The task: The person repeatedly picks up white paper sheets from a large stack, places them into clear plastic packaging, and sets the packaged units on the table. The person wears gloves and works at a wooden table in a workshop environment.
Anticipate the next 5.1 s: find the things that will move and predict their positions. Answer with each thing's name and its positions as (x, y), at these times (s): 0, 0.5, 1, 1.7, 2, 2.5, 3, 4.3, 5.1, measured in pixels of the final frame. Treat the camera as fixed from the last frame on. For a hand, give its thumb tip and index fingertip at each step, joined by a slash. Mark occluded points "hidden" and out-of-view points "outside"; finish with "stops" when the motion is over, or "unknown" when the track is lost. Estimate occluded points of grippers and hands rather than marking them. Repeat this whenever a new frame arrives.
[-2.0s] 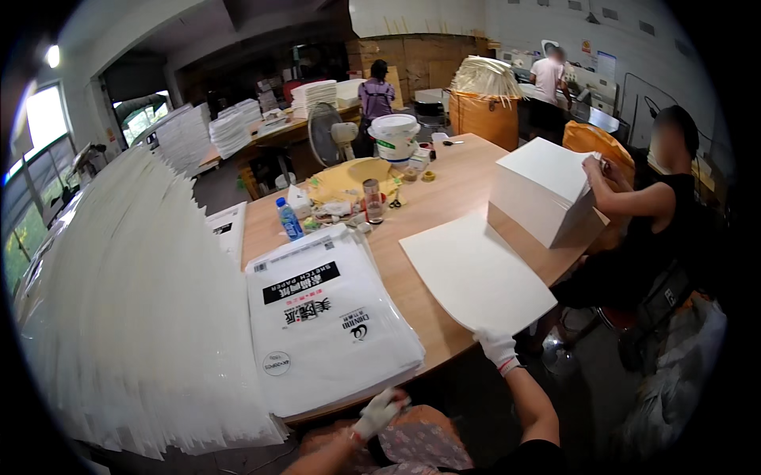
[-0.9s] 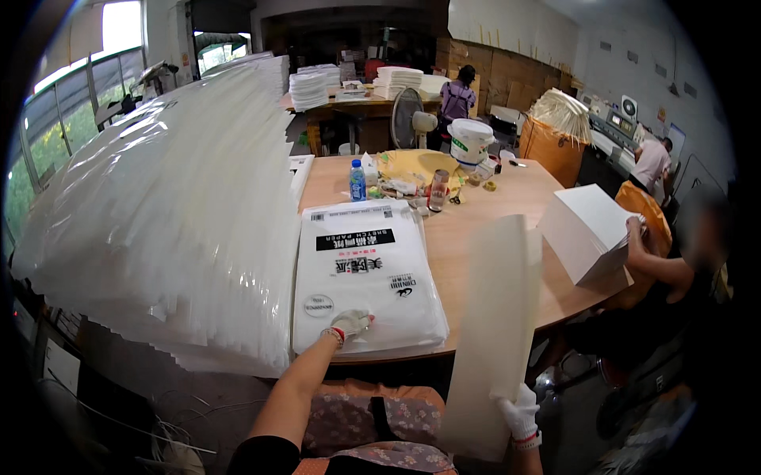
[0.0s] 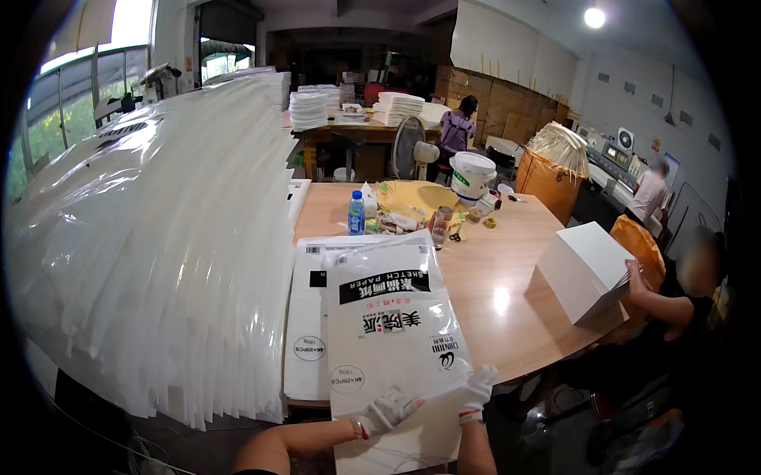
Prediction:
white paper sheets: (396, 368) (388, 388) (373, 391) (182, 281) (78, 139) hidden hidden hidden hidden
printed clear plastic bag: (392, 323) (391, 362) (377, 395) (206, 236) (90, 135) hidden hidden hidden hidden
white paper sheets: hidden hidden hidden hidden hidden (533, 345) (508, 319) (491, 396) (417, 395)
printed clear plastic bag: (309, 315) (309, 315) (309, 315) (309, 315) (309, 315) (309, 315) (309, 315) (373, 326) (368, 316)
left hand: (401, 410)/(415, 391) (310, 436)/(312, 434) (284, 460)/(277, 455) unknown
right hand: (469, 371)/(478, 365) (461, 440)/(452, 435) outside (426, 274)/(403, 248) (174, 136)/(174, 114) (412, 385)/(415, 368) (474, 391)/(487, 362) (490, 424)/(492, 417) (449, 445)/(460, 439)

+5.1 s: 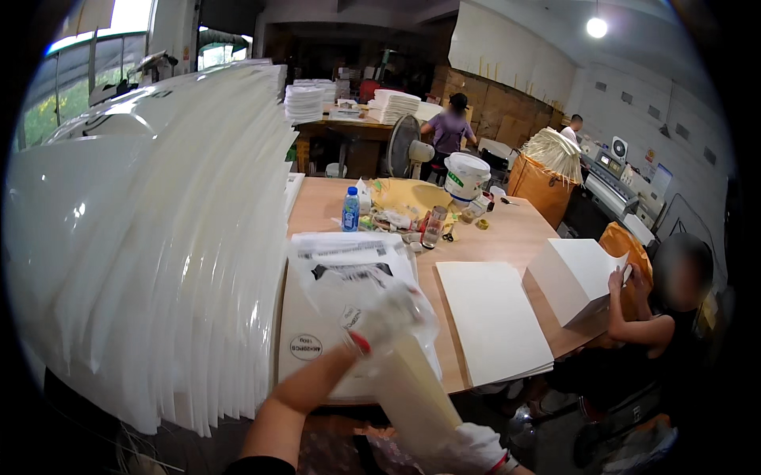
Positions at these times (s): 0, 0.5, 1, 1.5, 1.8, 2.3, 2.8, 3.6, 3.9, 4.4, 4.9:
white paper sheets: (414, 392) (390, 362) (390, 414) (408, 410) (404, 386) (93, 121) hidden hidden hidden hidden hidden
printed clear plastic bag: (375, 311) (431, 340) (407, 413) outside (371, 335) (122, 121) hidden hidden hidden hidden hidden
white paper sheets: (493, 321) (493, 321) (493, 321) (493, 321) (493, 321) (493, 321) (494, 322) (471, 362) (456, 395) (476, 385) (418, 397)
printed clear plastic bag: (312, 321) (312, 321) (312, 321) (312, 321) (312, 321) (312, 321) (312, 321) (312, 321) (312, 321) (361, 321) (376, 312)
left hand: (410, 316)/(420, 309) (373, 399)/(381, 388) (303, 464)/(307, 462) (369, 432)/(376, 428) outside unknown
right hand: (443, 442)/(454, 437) (455, 380)/(468, 360) (452, 467)/(444, 454) (452, 435)/(449, 429) (445, 368)/(428, 351) (168, 71)/(172, 108) (468, 378)/(483, 349) (476, 404)/(473, 394) (490, 411)/(474, 411) (487, 426)/(486, 419) (443, 427)/(452, 420)

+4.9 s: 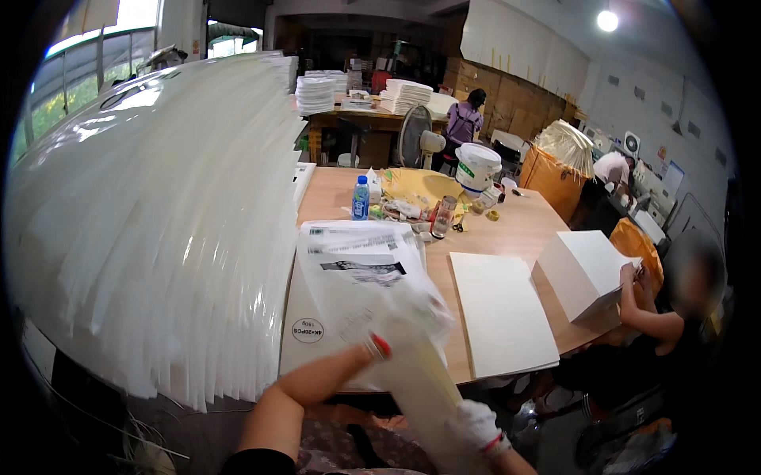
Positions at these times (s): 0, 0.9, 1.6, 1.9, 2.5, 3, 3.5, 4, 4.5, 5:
white paper sheets: (422, 386) (376, 397) (395, 392) (285, 272) (113, 147) hidden hidden hidden hidden hidden
printed clear plastic bag: (375, 297) (381, 393) (404, 408) (285, 277) (127, 145) hidden hidden hidden hidden hidden
white paper sheets: (503, 312) (503, 312) (503, 312) (503, 312) (503, 312) (501, 311) (507, 320) (465, 386) (484, 374) (416, 378)
printed clear plastic bag: (312, 311) (312, 311) (312, 311) (312, 311) (312, 311) (312, 311) (312, 311) (312, 311) (363, 303) (368, 297)
left hand: (426, 330)/(429, 317) (309, 449)/(310, 440) (381, 400)/(384, 399) unknown
right hand: (445, 417)/(455, 409) (437, 460)/(449, 443) (433, 418)/(429, 412) (452, 312)/(433, 292) (209, 86)/(199, 96) (468, 381)/(480, 349) (491, 355)/(494, 349) (482, 407)/(467, 404) (491, 422)/(490, 415) (444, 430)/(455, 425)

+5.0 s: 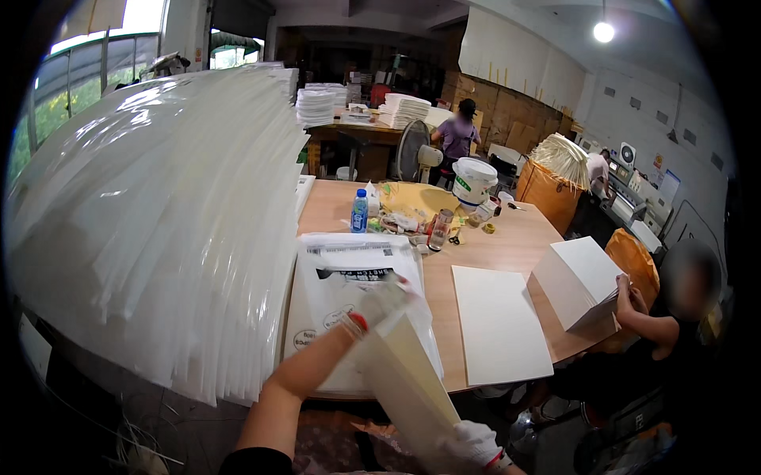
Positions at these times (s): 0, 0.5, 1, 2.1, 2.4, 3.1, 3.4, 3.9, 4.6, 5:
white paper sheets: (410, 386) (387, 364) (390, 380) outside (100, 48) hidden hidden hidden hidden hidden
printed clear plastic bag: (363, 306) (384, 296) (390, 360) (277, 253) (118, 54) hidden hidden hidden hidden hidden
white paper sheets: (499, 324) (499, 324) (499, 324) (499, 324) (499, 324) (497, 321) (499, 323) (465, 389) (489, 383) (409, 391)
left hand: (409, 298)/(407, 293) (392, 371)/(403, 359) (315, 432)/(311, 425) unknown
right hand: (440, 436)/(451, 430) (443, 343)/(455, 333) (447, 435)/(452, 417) (451, 304)/(437, 281) (243, 63)/(245, 59) (460, 369)/(472, 356) (481, 375)/(481, 371) (500, 415)/(489, 416) (489, 436)/(489, 429) (443, 457)/(457, 451)

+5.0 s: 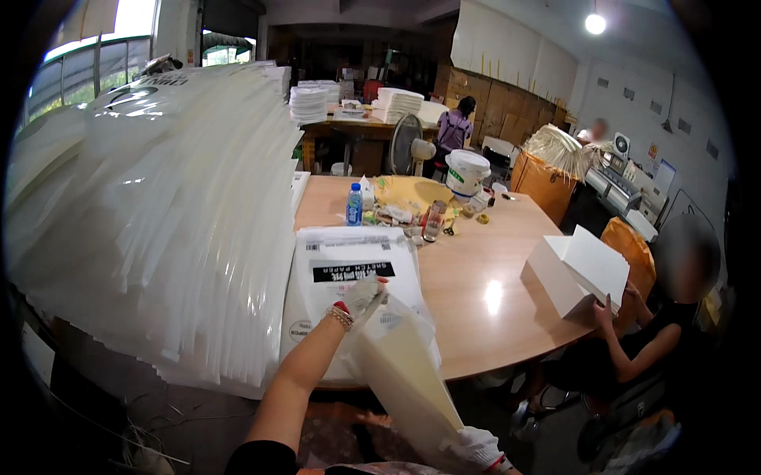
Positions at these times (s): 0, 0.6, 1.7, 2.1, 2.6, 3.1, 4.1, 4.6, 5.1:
white paper sheets: (410, 380) (392, 352) (413, 380) (217, 24) (127, 147) hidden hidden hidden hidden
printed clear plastic bag: (363, 303) (390, 301) (412, 379) (218, 35) (128, 148) hidden hidden hidden hidden
white paper sheets: hidden hidden (535, 328) (535, 328) (535, 328) (500, 308) (479, 384) (480, 370) (418, 373)
printed clear plastic bag: hidden (366, 313) (366, 313) (366, 313) (366, 313) (366, 313) (366, 313) (361, 305) (376, 297)
left hand: (386, 288)/(391, 290) (334, 367)/(337, 359) (387, 400)/(391, 409) unknown
right hand: (444, 445)/(458, 440) (447, 357)/(455, 341) (433, 413)/(427, 407) (378, 111)/(362, 90) (230, 126)/(222, 109) (472, 381)/(486, 352) (499, 400)/(481, 400) (477, 411)/(478, 403) (439, 404)/(449, 400)

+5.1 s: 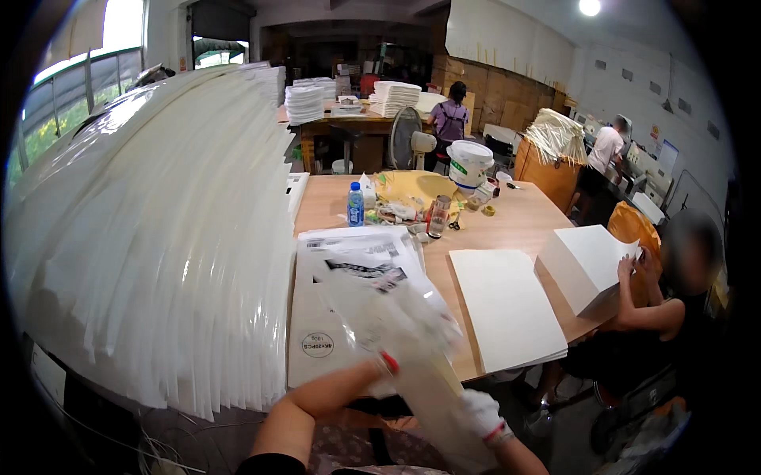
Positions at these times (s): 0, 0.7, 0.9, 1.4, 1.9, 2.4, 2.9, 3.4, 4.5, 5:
white paper sheets: (428, 380) (401, 376) (395, 400) (412, 407) (124, 41) hidden hidden hidden hidden hidden
printed clear plastic bag: (380, 306) (403, 346) (397, 400) (411, 405) (162, 52) hidden hidden hidden hidden hidden
white paper sheets: (508, 306) (508, 306) (508, 306) (508, 306) (508, 306) (508, 306) (508, 310) (512, 314) (444, 366) (406, 369)
printed clear plastic bag: (315, 315) (315, 315) (315, 315) (315, 315) (315, 315) (315, 315) (315, 315) (315, 315) (349, 305) (384, 296)
left hand: (427, 330)/(438, 322) (319, 419)/(325, 412) (310, 462)/(314, 457) (381, 412)/(386, 411) unknown
right hand: (452, 408)/(461, 404) (473, 396)/(460, 392) (447, 468)/(454, 451) (446, 420)/(442, 413) (306, 99)/(290, 72) (278, 190)/(257, 178) (486, 374)/(501, 344) (490, 359)/(499, 348) (475, 426)/(477, 421) (461, 353)/(478, 343)

